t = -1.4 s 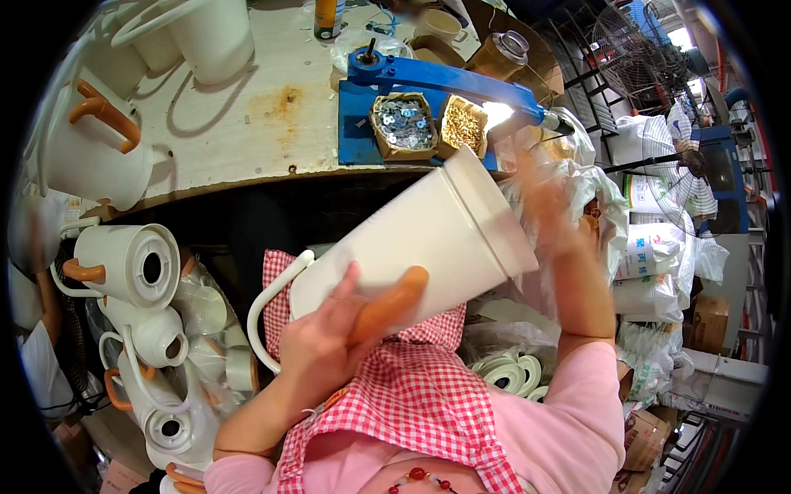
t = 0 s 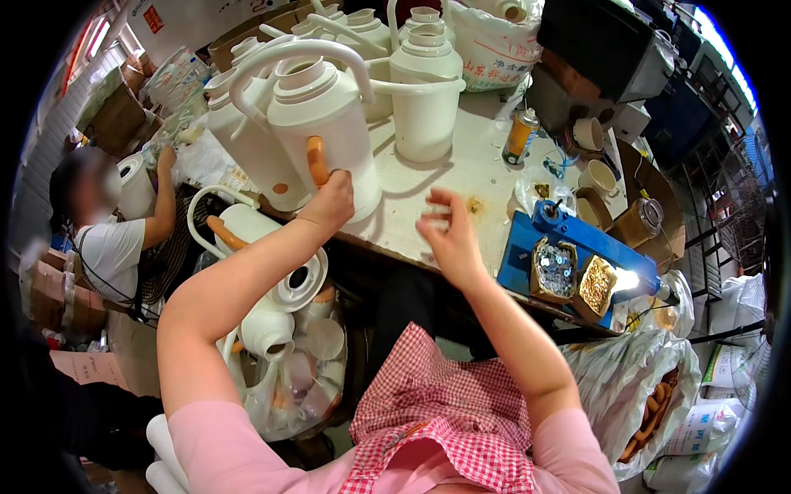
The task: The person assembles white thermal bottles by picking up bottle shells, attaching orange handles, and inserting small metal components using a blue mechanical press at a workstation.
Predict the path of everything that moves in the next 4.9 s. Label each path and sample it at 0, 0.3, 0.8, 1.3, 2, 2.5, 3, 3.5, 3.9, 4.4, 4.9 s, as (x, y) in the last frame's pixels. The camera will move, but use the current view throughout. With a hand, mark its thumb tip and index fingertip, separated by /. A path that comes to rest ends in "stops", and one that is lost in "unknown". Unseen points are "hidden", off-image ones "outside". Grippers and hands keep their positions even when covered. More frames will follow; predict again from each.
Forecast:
white thermal bottle with orange handle: (324, 142) (308, 121) (303, 133) stops
white round bottle base cap: (352, 207) (349, 186) (340, 179) stops
white thermal bottle shell: (425, 99) (431, 92) (453, 335) (433, 369) (458, 378) (463, 376) (467, 375) (465, 375) (453, 364) (456, 363) (449, 356)
small brass rivet: hidden hidden hidden hidden hidden (595, 253) (559, 203) stops
small silver washer: hidden hidden hidden hidden hidden hidden hidden hidden (544, 264) (575, 198) (561, 208)
left hand: (332, 200)/(330, 191) (322, 182)/(319, 175) (394, 298)/(334, 221) (320, 281)/(319, 264) (385, 319)/(393, 304) (391, 323)/(398, 309) (397, 331)/(402, 315) (385, 327)/(393, 314) (373, 319)/(379, 306) (384, 319)/(389, 304) (356, 312)/(362, 302)
right hand: (418, 224)/(433, 194) (407, 99)/(410, 79) (438, 220)/(455, 209) (461, 393)/(461, 322) (584, 283)/(586, 281) (594, 254)/(594, 252) (566, 198)/(562, 196) (580, 233)/(577, 225) (546, 268)/(545, 262) (577, 208)/(581, 204) (572, 218)/(575, 216)

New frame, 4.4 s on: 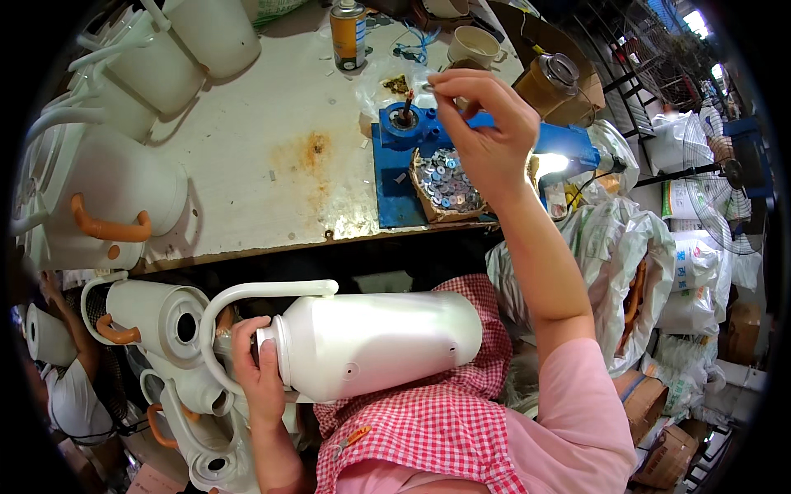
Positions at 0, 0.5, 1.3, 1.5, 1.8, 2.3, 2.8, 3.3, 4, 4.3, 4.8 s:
white thermal bottle shell: (373, 343) (363, 337) (403, 135) (441, 137) (447, 131) (455, 133) (472, 130) (452, 128) (459, 124) (468, 122) (447, 138)
orange plastic handle: hidden hidden hidden hidden hidden hidden hidden hidden (649, 286) (674, 278) (526, 107)
small silver washer: (429, 85) (412, 108) hidden hidden hidden hidden hidden hidden hidden hidden hidden
left hand: (268, 344)/(266, 323) (240, 352)/(241, 335) (226, 131)/(250, 128) (283, 118)/(302, 116) (298, 105)/(321, 106) (310, 100)/(331, 107) (374, 105)/(373, 61) (386, 93)/(372, 63) (393, 91)/(384, 66) (393, 101)/(383, 67) (448, 125)/(411, 73)
right hand: (440, 97)/(443, 91) (437, 115)/(438, 112) (532, 150)/(524, 129) (559, 165)/(552, 140) (566, 166)/(558, 146) (573, 166)/(563, 147) (542, 146)/(533, 137) (612, 280)/(612, 281) (644, 281)/(658, 298) (669, 272)/(686, 294) (450, 66)/(456, 70)

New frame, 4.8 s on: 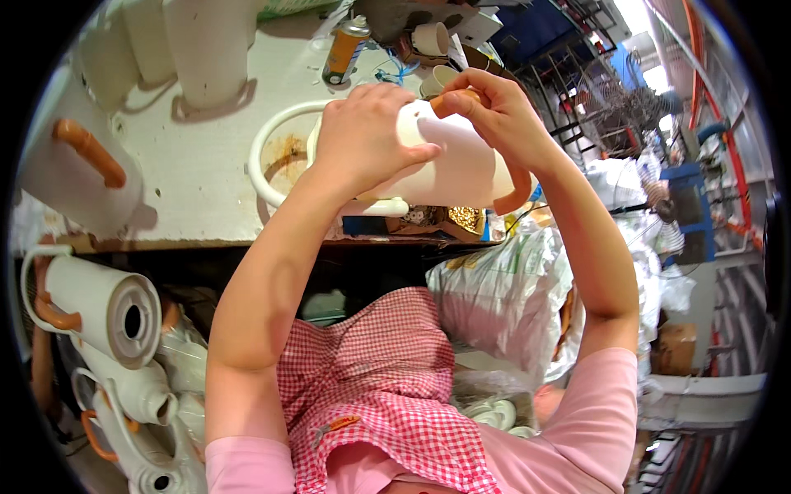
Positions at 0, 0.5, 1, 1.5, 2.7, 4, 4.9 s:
white thermal bottle shell: (426, 158) (428, 160) (431, 164) (429, 159) (395, 135) (307, 311) (320, 308)
orange plastic handle: (501, 142) (488, 134) (446, 105) (439, 104) (399, 27) (244, 276) (251, 276)
left hand: (431, 147)/(407, 98) (436, 150)/(417, 104) (434, 154)/(416, 102) (430, 152)/(414, 101) (370, 28)/(344, 33) (228, 311)/(195, 297) (236, 315)/(200, 300)
right hand: (451, 100)/(451, 104) (437, 100)/(441, 101) (420, 117)/(441, 102) (417, 118)/(437, 104) (518, 204)/(513, 203) (414, 118)/(408, 117) (403, 194)/(402, 190)

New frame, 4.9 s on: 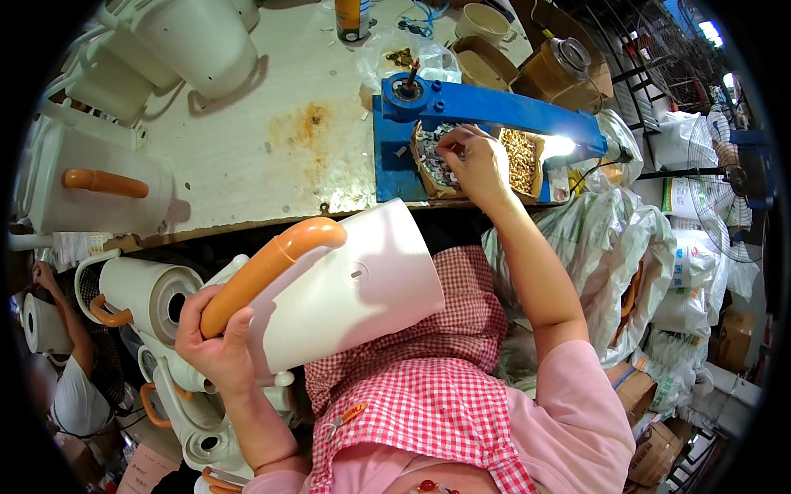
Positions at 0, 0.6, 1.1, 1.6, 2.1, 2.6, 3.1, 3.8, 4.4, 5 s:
white thermal bottle shell: (340, 290) (339, 288) (337, 291) (339, 291) (338, 290) (302, 149) (369, 91) (363, 117) (373, 123) (373, 122)
orange plastic handle: (266, 263) (261, 264) (260, 265) (264, 267) (264, 266) (196, 87) (295, 19) (333, 15) (351, 26) (362, 33)
small silver washer: hidden (461, 153) (472, 161) (429, 56) (418, 64) hidden hidden hidden hidden hidden
left hand: (250, 305)/(220, 291) (244, 304)/(217, 289) (240, 305)/(214, 290) (247, 301)/(219, 287) (250, 304)/(220, 287) (162, 149)/(137, 144) (271, 45)/(241, 40) (380, 20)/(360, 29) (389, 33)/(362, 39) (393, 46)/(366, 39)
right hand: (444, 151)/(444, 147) (465, 159)/(466, 149) (473, 164)/(471, 157) (444, 68)/(447, 60) (436, 73)/(437, 70) (413, 122)/(392, 106) (472, 97)/(448, 79) (449, 82)/(428, 77) (445, 78)/(422, 72) (448, 79)/(429, 69)

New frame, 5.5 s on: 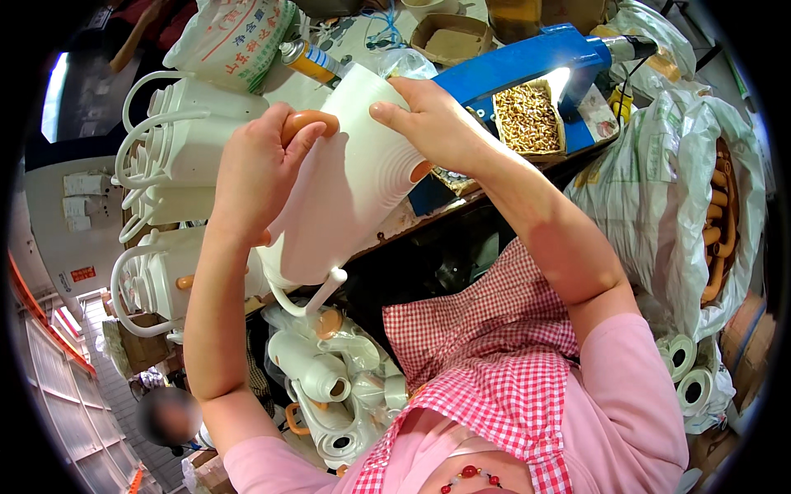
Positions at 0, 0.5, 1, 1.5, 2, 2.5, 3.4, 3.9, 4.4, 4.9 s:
white thermal bottle shell: (346, 175) (333, 188) (348, 294) (461, 285) (479, 286) (500, 280) (240, 339) (244, 341) (271, 343) (281, 337)
orange plastic handle: (290, 127) (270, 148) (253, 366) (423, 327) (430, 350) (463, 352) (251, 357) (245, 350) (253, 355) (248, 348)
white round bottle base cap: hidden (685, 364) (684, 341) (678, 355) (526, 254) (540, 253) (288, 317) (284, 331) (305, 320) (303, 333)
white thermal bottle shell: (185, 148) (185, 148) (185, 148) (185, 148) (185, 148) (185, 148) (185, 148) (185, 148) (185, 148) (215, 148)
left hand: (320, 125)/(297, 132) (292, 120)/(295, 117) (259, 300)/(266, 278) (425, 352)/(409, 328) (425, 369)/(410, 346) (454, 375)/(438, 352) (279, 344)/(279, 340) (241, 351)/(241, 348) (242, 357)/(234, 353) (228, 261)/(205, 252)
right hand: (372, 107)/(374, 105) (358, 119)/(373, 101) (670, 341)/(681, 332) (666, 354)/(676, 362) (567, 326)/(580, 253) (543, 329)/(542, 272) (530, 199)/(513, 198) (508, 208)/(501, 209) (299, 182)/(297, 169) (192, 89)/(199, 71)

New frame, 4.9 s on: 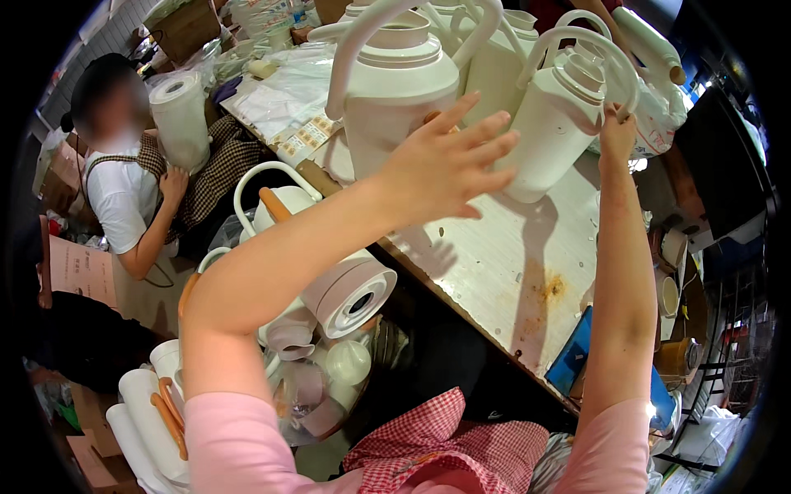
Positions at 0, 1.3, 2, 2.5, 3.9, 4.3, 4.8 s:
white thermal bottle shell: (552, 130) (449, 436) (491, 449) (497, 430) stops
left hand: (474, 198)/(498, 169) (438, 349)/(445, 327) (463, 406)/(477, 381) (488, 391)/(494, 369) (477, 382)/(486, 364) (472, 379)/(480, 359) (466, 387)/(477, 367)
right hand: (612, 105)/(622, 108) (494, 402)/(507, 374) (620, 393)/(623, 389) (624, 389)/(627, 387) (645, 345)/(646, 340) (589, 366)/(590, 358) (613, 379)/(616, 377)

